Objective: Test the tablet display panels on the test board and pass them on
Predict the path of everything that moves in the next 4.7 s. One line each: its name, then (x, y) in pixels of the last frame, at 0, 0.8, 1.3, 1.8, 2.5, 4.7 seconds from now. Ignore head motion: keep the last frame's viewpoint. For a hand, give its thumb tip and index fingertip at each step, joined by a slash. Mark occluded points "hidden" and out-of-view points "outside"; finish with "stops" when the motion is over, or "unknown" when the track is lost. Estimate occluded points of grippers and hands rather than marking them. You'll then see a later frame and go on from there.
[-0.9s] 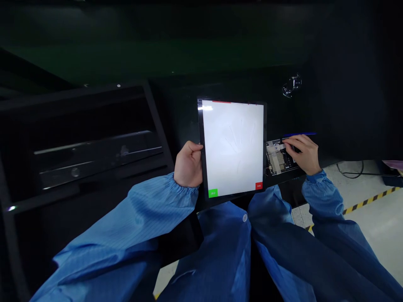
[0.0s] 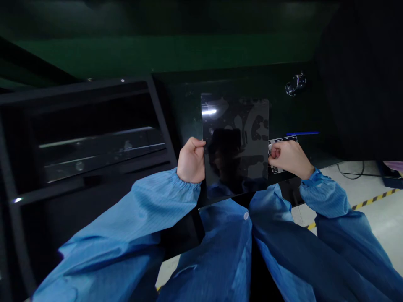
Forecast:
tablet display panel: (236, 148) hidden (154, 11) outside outside hidden
tablet display panel: (100, 138) (100, 138) (100, 138) (100, 138) (20, 134) hidden
blue plastic pry stick: (303, 133) (303, 133) (303, 133) (303, 133) (303, 133) (263, 163)
left hand: (204, 142)/(218, 130) (140, 4)/outside (168, 42)/(179, 30) (115, 111)/(119, 84) outside unknown
right hand: (272, 158)/(275, 160) (296, 89)/(307, 64) (291, 91)/(296, 70) (305, 86)/(334, 49) (297, 145)/(299, 126) (246, 155)/(256, 164)

